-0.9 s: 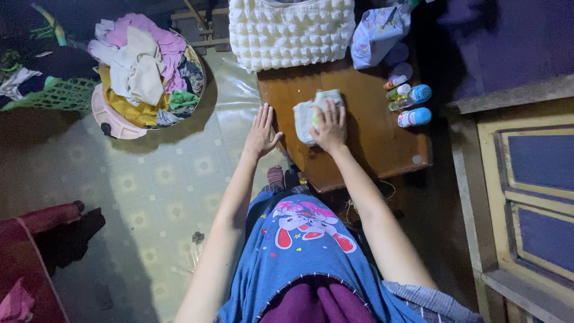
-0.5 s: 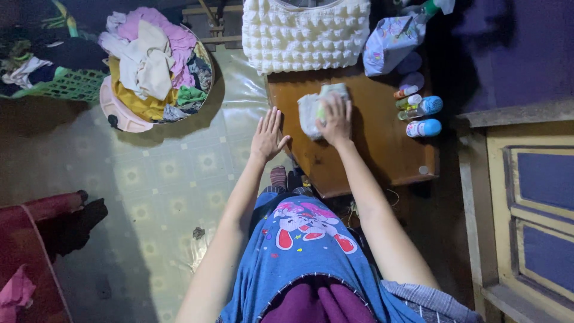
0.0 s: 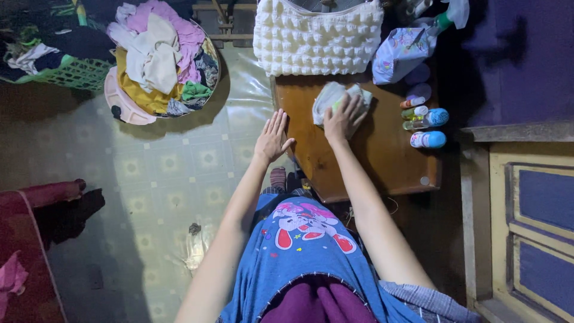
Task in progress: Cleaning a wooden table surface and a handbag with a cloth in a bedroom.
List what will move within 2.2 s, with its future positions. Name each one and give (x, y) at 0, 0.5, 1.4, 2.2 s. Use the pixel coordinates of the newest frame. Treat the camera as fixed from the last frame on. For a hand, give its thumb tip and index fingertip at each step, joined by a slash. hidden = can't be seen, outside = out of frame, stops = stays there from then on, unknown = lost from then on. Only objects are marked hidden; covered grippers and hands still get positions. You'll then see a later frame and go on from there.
folded white cleaning cloth: (341, 104) (309, 108) (313, 127) (363, 129)
left hand: (295, 140)/(284, 112) (295, 139)/(283, 113) (293, 144)/(287, 120) (296, 149)/(288, 128)
right hand: (329, 108)/(350, 92) (305, 117)/(306, 95) (307, 138)/(310, 117) (352, 133)/(368, 116)

